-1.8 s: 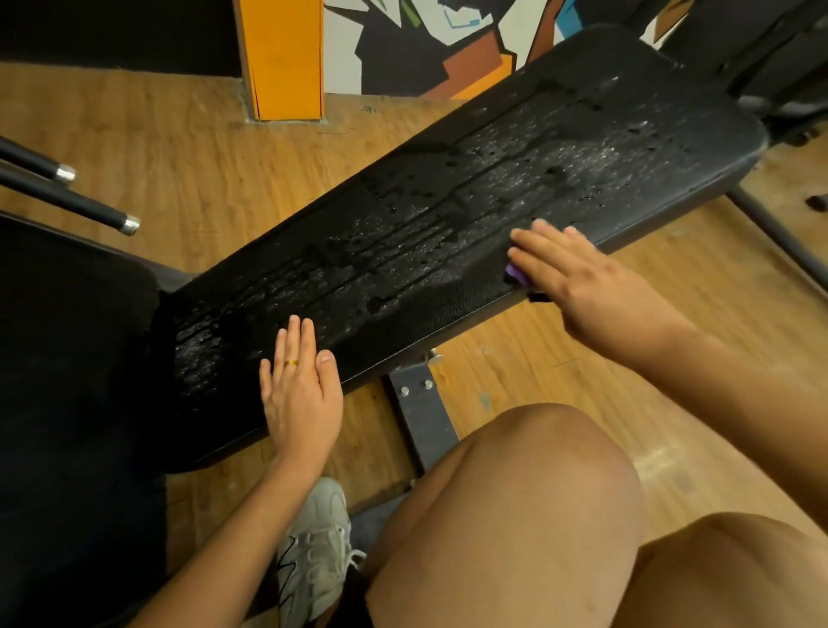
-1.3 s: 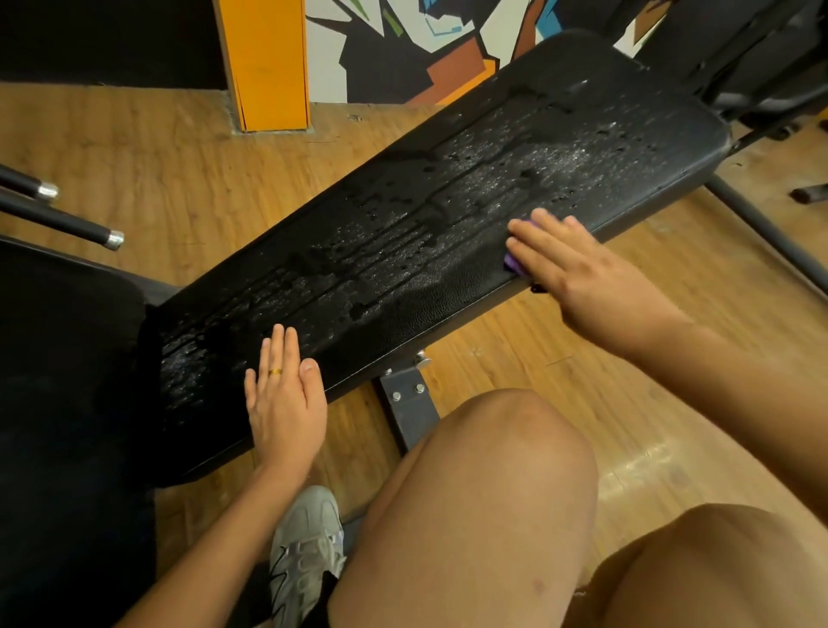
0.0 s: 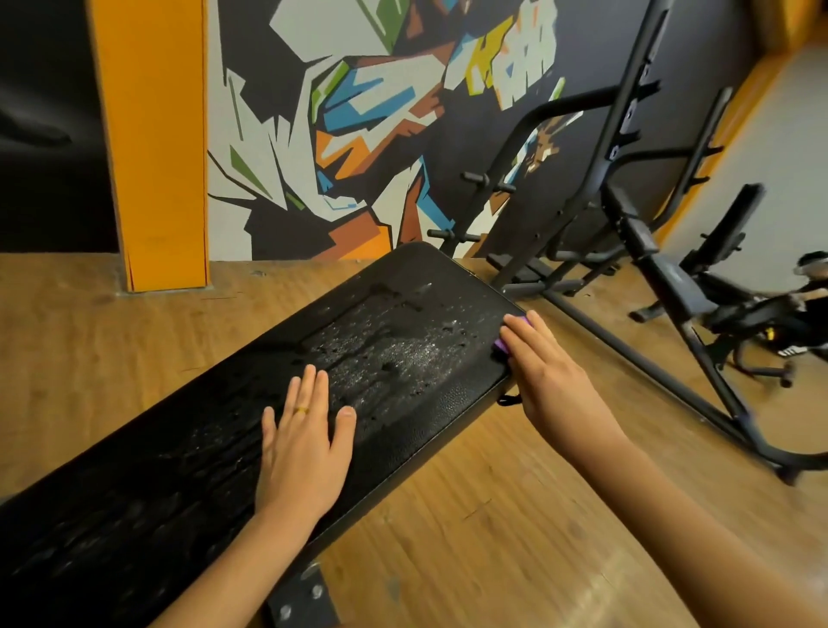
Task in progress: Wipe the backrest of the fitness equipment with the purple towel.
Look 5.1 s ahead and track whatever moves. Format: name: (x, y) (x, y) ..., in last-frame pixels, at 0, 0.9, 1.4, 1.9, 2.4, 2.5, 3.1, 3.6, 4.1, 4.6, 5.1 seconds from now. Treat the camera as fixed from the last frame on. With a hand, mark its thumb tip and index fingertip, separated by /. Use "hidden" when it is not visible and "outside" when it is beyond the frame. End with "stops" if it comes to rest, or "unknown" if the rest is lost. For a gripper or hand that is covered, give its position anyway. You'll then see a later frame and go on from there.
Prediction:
purple towel: (507, 350) (473, 301) (442, 274) (459, 288) (478, 303) (493, 323) (487, 320) (491, 344) (476, 352) (462, 367) (442, 382)
right hand: (514, 371)/(503, 327) (473, 303)/(461, 273) (453, 277)/(435, 255) (405, 252)/(398, 250) (491, 311)/(469, 283) (508, 332)/(482, 299) (490, 328)/(478, 301) (495, 359)/(476, 318) (477, 387)/(456, 348) (471, 402)/(447, 369) (452, 419)/(428, 392)

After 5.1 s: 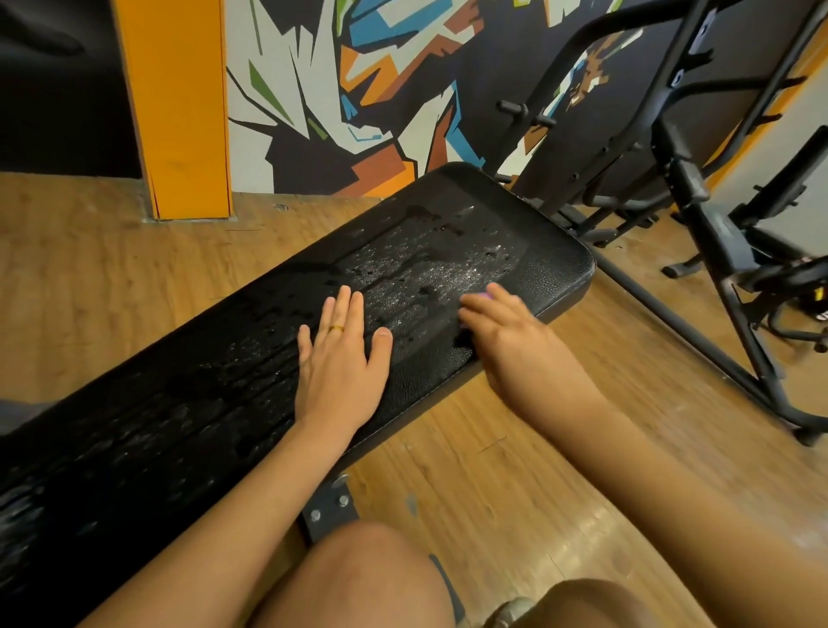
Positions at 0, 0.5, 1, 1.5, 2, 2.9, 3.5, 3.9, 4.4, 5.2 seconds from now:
purple towel: (483, 308) (425, 351) (417, 376) (443, 385) hidden hidden (335, 435) (265, 487) (216, 515) (134, 560)
left hand: (380, 326)/(352, 288) (380, 326)/(353, 288) (366, 342)/(364, 312) (423, 370)/(393, 320) (481, 366)/(430, 333) (405, 399)/(408, 342) (338, 438)/(333, 383) (249, 524)/(249, 449) (253, 517)/(247, 445) (130, 584)/(121, 515)
right hand: (491, 346)/(467, 318) (438, 399)/(411, 358) (432, 411)/(419, 326) (454, 363)/(444, 300) (455, 264)/(450, 230) (456, 266)/(452, 231) (369, 315)/(362, 277) (342, 349)/(341, 306) (342, 352)/(344, 310) (340, 357)/(346, 314)

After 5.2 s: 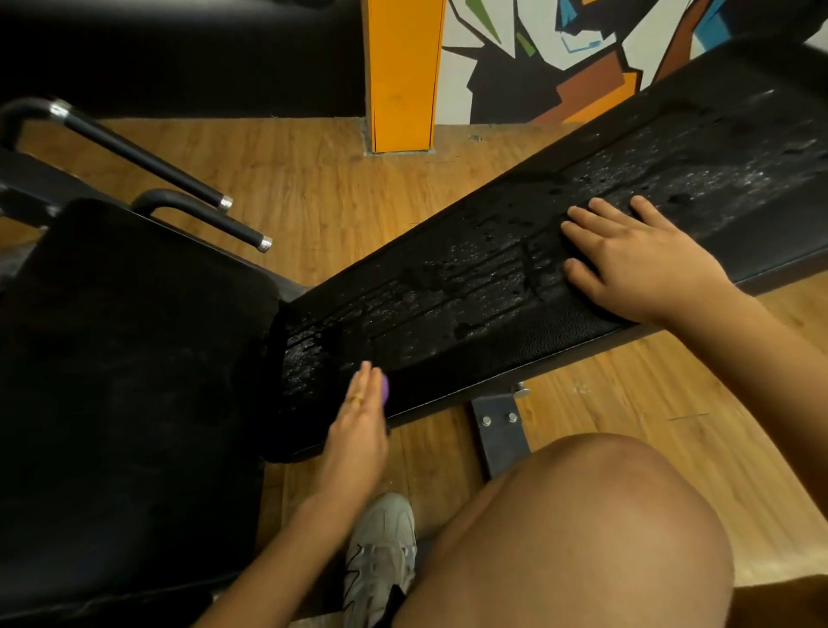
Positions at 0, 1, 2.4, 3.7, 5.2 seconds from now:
purple towel: (379, 392) (321, 424) (275, 419) (285, 352) (289, 415)
left hand: (376, 408)/(373, 360) (324, 415)/(317, 389) (274, 425)/(270, 389) (283, 349)/(281, 325) (289, 416)/(284, 385)
right hand: (566, 260)/(569, 224) (488, 295)/(484, 262) (474, 332)/(475, 294) (475, 331)/(475, 294) (444, 340)/(454, 300)

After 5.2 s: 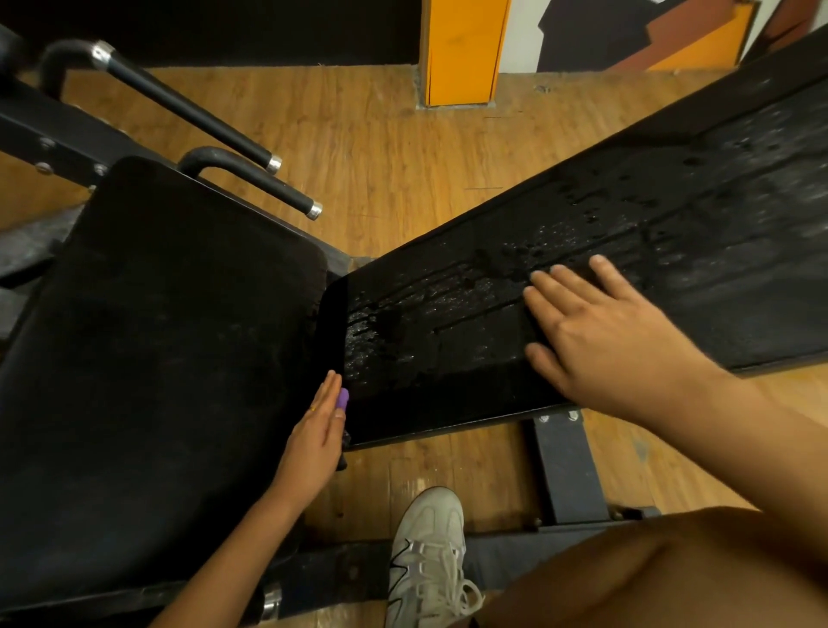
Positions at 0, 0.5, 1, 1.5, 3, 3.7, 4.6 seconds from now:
purple towel: (340, 405) (342, 376) (348, 382) (348, 293) (357, 426) (356, 414) (360, 306)
left hand: (340, 407)/(336, 372) (340, 372)/(333, 343) (346, 388)/(340, 347) (349, 292)/(342, 270) (357, 435)/(350, 390) (353, 414)/(347, 372) (358, 314)/(360, 281)
right hand: (531, 346)/(541, 295) (517, 353)/(528, 302) stops

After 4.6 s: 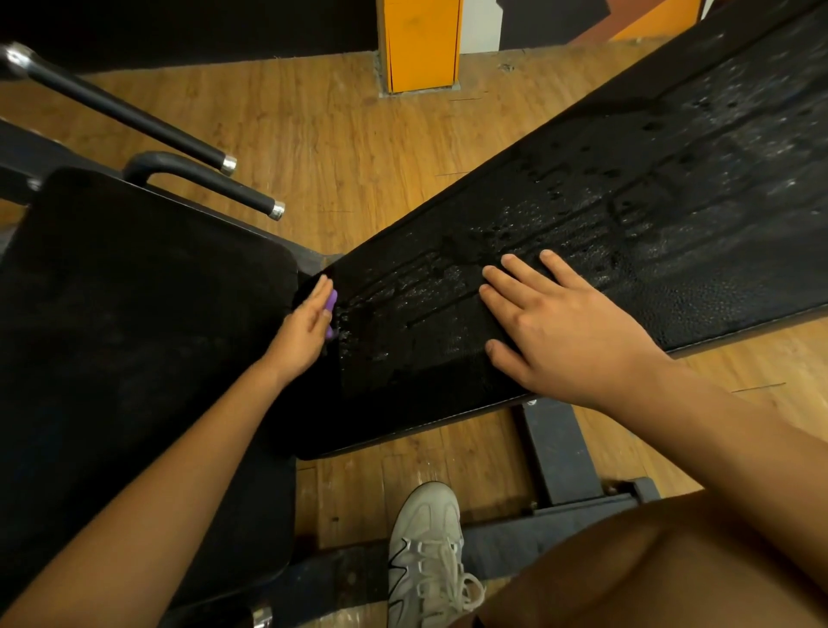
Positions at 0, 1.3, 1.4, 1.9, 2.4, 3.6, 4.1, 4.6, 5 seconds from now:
purple towel: (330, 307) hidden hidden (434, 386) (421, 371) hidden (628, 306) (645, 305) (668, 295)
left hand: (329, 315)/(328, 280) (415, 375)/(404, 328) (445, 355)/(431, 311) (417, 384)/(384, 344) (324, 389)/(295, 378) (334, 384)/(306, 373) (340, 376)/(304, 372) (339, 374)/(305, 371) (341, 368)/(304, 365)
right hand: (491, 342)/(497, 292) (488, 343)/(493, 292) (488, 343)/(494, 292) (474, 383)/(464, 331) (404, 411)/(419, 364) (598, 364)/(560, 309) (673, 331)/(643, 274) (681, 314)/(662, 262) (694, 308)/(683, 250)

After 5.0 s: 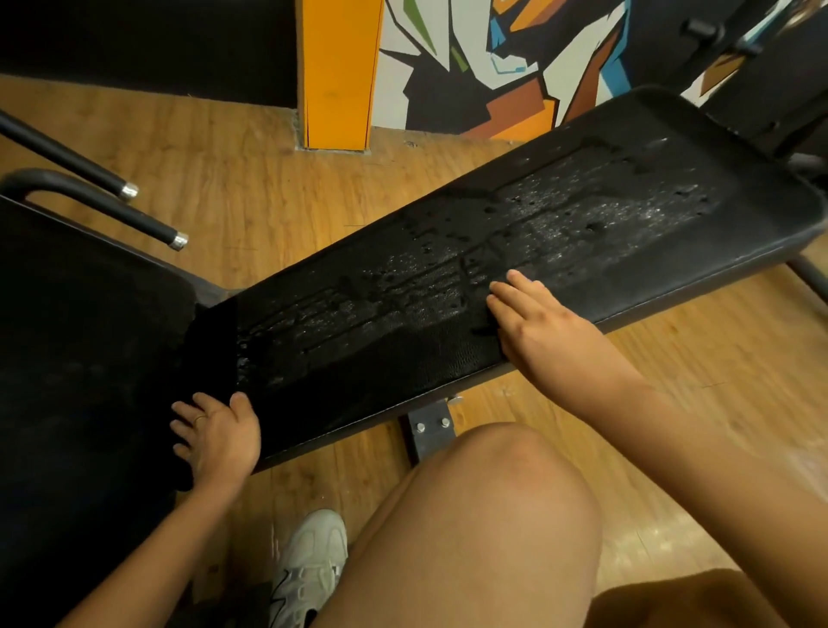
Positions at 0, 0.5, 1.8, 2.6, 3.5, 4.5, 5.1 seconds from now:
purple towel: (501, 328) (563, 298) (710, 225) (649, 152) (657, 170) (682, 221) (646, 233)
left hand: (237, 392)/(196, 391) (447, 361)/(449, 315) stops
right hand: (513, 335)/(504, 295) (565, 325)/(566, 275) (726, 234)/(717, 190) (662, 151)/(651, 123) (671, 175)/(656, 141) (683, 230)/(690, 186) (643, 250)/(649, 229)

